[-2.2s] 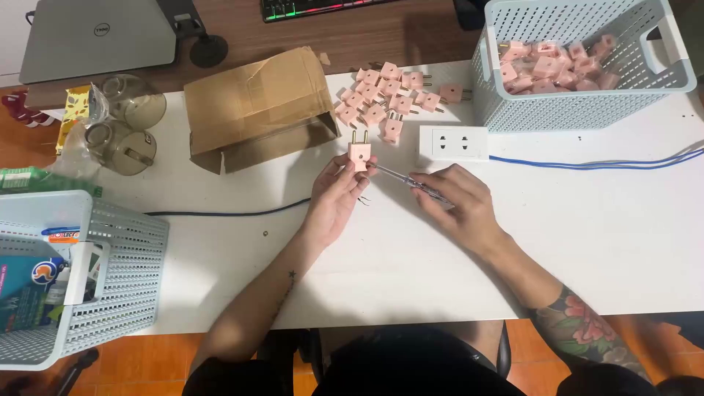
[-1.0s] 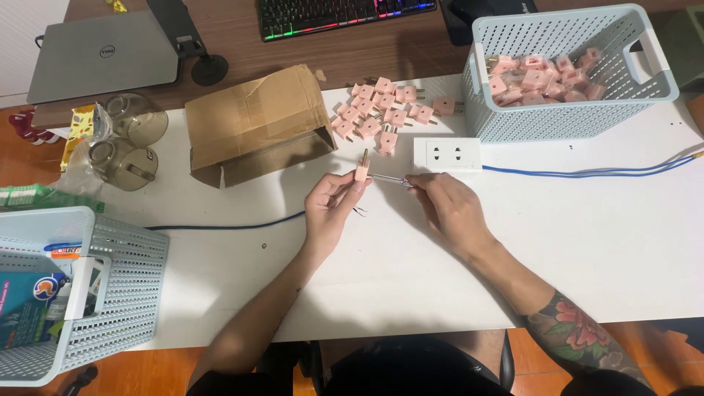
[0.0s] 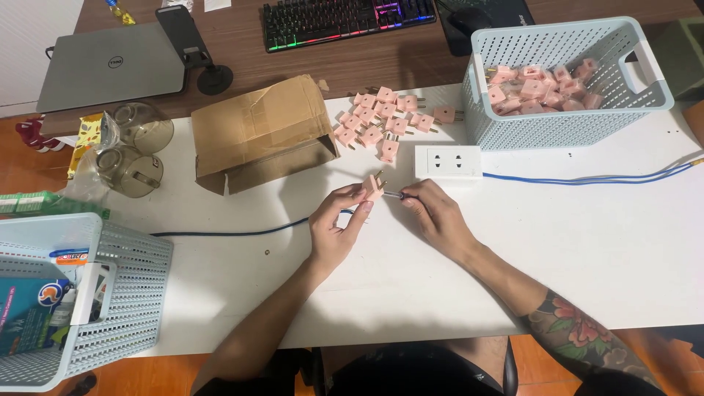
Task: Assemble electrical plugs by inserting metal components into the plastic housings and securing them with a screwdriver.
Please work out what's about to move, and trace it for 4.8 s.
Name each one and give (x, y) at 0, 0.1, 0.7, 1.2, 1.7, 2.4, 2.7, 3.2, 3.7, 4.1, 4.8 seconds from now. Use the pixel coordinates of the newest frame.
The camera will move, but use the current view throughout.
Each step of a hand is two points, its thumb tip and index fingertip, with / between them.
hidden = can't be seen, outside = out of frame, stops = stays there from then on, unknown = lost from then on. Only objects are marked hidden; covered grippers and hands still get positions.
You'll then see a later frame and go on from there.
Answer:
pink two-pin plug: (374, 187) (374, 187) (373, 188) (373, 189) (368, 186) (370, 186) (368, 185) (361, 187) (352, 169) (377, 172) (275, 127)
clear-handled screwdriver: (405, 196) (405, 198) (407, 200) (407, 198) (403, 203) (405, 203) (401, 202) (392, 210) (396, 195) (412, 186) (412, 179)
left hand: (368, 204)/(364, 196) (367, 205)/(364, 196) (367, 205)/(364, 196) (366, 208)/(364, 198) (362, 202)/(360, 192) (362, 203)/(361, 194) (360, 202)/(358, 192) (350, 199)/(353, 192) (344, 178)/(341, 167) (370, 178)/(370, 162) (289, 162)/(278, 148)
right hand: (404, 197)/(398, 194) (408, 197)/(399, 199) (401, 207)/(403, 196) (402, 203)/(403, 192) (399, 206)/(397, 199) (396, 214)/(400, 200) (401, 204)/(394, 197) (394, 214)/(386, 223) (397, 198)/(395, 196) (402, 184)/(395, 166) (284, 133)/(286, 135)

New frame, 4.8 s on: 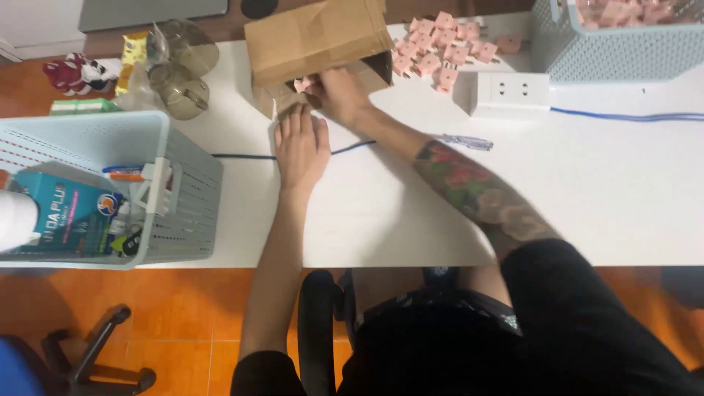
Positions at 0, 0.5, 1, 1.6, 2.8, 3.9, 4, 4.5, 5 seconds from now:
clear-handled screwdriver: (460, 140) (460, 140) (460, 140) (437, 162) (511, 108) (480, 154) (473, 158) (474, 156) (464, 163)
pink two-pin plug: (445, 78) (445, 78) (445, 78) (445, 78) (445, 130) (446, 167) (448, 170) (454, 167) (446, 173)
left hand: (319, 122)/(307, 107) (325, 129)/(311, 116) (318, 132)/(307, 118) (398, 144)/(393, 124) (419, 147)/(423, 130) (434, 196)/(434, 169) (434, 200)/(434, 177) (427, 192)/(446, 181) (436, 205)/(432, 185)
right hand: (314, 91)/(316, 93) (289, 81)/(289, 76) (285, 91)/(288, 80) (440, 172)/(443, 150) (500, 112)/(502, 98) (478, 157)/(483, 136) (470, 162)/(473, 143) (471, 158)/(475, 138) (465, 168)/(465, 142)

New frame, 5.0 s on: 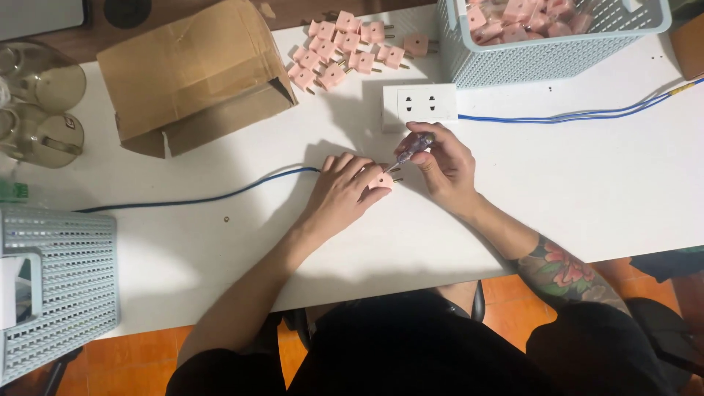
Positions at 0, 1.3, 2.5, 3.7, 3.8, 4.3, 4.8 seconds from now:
clear-handled screwdriver: (408, 153) (402, 170) (418, 158) (402, 162) (401, 161) (385, 160) (391, 167)
pink two-pin plug: (382, 180) (361, 195) (374, 187) (381, 192) stops
left hand: (389, 192)/(383, 171) (390, 192)/(373, 185) (386, 195)/(373, 186) (392, 199)/(384, 176) (390, 198)/(384, 177) (390, 195)/(375, 184) (387, 195)/(372, 183)
right hand: (412, 155)/(409, 126) (392, 176)/(399, 157) (410, 167)/(402, 151) (394, 172)/(391, 153) (393, 174)/(390, 152) (376, 170)/(371, 151) (394, 166)/(377, 159)

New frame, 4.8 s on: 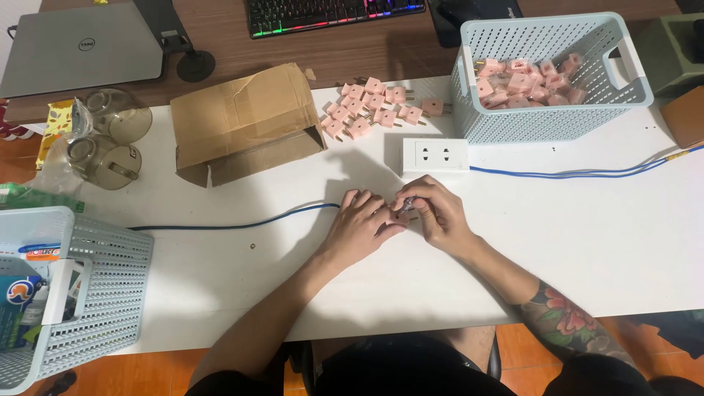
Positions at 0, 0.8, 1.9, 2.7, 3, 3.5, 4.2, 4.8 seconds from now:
clear-handled screwdriver: (407, 205) (400, 204) (404, 204) (406, 205) (404, 204) (403, 207) (403, 208) (429, 190)
right hand: (411, 200)/(396, 194) (403, 207)/(394, 196) (405, 203)/(394, 188) (409, 203)/(394, 185) (409, 203)/(394, 191) (401, 209)/(394, 193) (409, 203)/(393, 194) (432, 188)/(435, 166)

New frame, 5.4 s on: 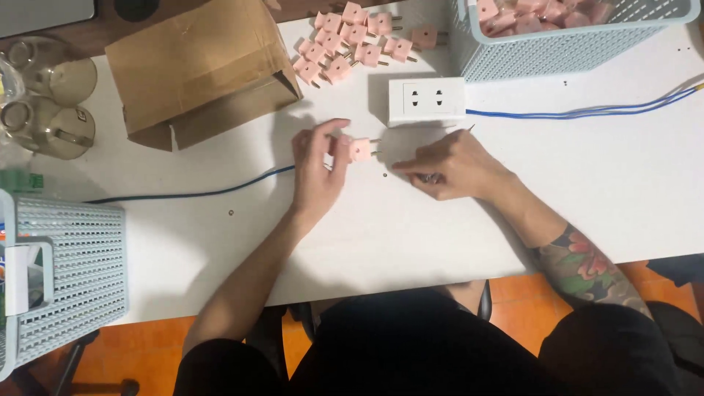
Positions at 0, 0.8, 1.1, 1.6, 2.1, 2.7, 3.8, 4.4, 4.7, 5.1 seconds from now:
clear-handled screwdriver: (442, 165) (427, 169) (428, 171) (440, 157) (435, 137) (411, 150) (407, 152) (396, 160) (394, 157) (400, 151)
pink two-pin plug: (360, 150) (379, 161) (387, 169) (382, 172) (384, 172) (388, 174) (388, 167) stops
left hand: (347, 139)/(350, 121) (369, 149)/(375, 140) (379, 164)/(382, 139) (383, 188)/(381, 140) (387, 184)/(386, 162) (393, 183)/(387, 166) (394, 179)/(385, 164) (391, 177)/(382, 163) stops
right hand: (403, 172)/(397, 173) (383, 180)/(383, 149) (390, 181)/(392, 159) (403, 159)/(403, 151) (405, 150)/(403, 123) (409, 154)/(400, 137) (408, 156)/(399, 135) (403, 159)/(385, 150) (403, 158)/(391, 144) (402, 154)/(388, 131)

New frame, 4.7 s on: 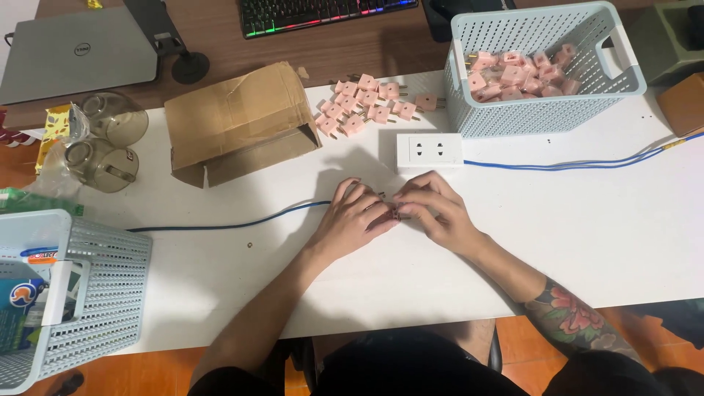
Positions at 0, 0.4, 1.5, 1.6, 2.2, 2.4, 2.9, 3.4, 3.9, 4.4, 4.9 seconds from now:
clear-handled screwdriver: (399, 205) (404, 200) (401, 201) (403, 198) (430, 170) (415, 173) (409, 181) stops
dark blue cable with stripped ends: (232, 225) (232, 225) (232, 225) (232, 225) (232, 225) (232, 225) (232, 225) (232, 225) (232, 225) (233, 235) (244, 236)
left hand: (397, 224)/(389, 211) (396, 222)/(388, 208) (395, 223)/(388, 207) (395, 223)/(387, 207) (367, 200)/(363, 184) (368, 203)/(365, 187) (371, 204)/(368, 177) (390, 233)/(390, 212) (338, 207)/(336, 190) (329, 211)/(324, 214) (350, 217)/(345, 222)
right hand: (407, 206)/(397, 194) (406, 202)/(394, 183) (401, 208)/(392, 188) (403, 204)/(399, 183) (427, 171)/(445, 157) (424, 182)/(429, 162) (422, 190)/(413, 179) (410, 200)/(414, 186) (406, 211)/(411, 199) (392, 236)/(391, 211) (390, 225)/(394, 204)

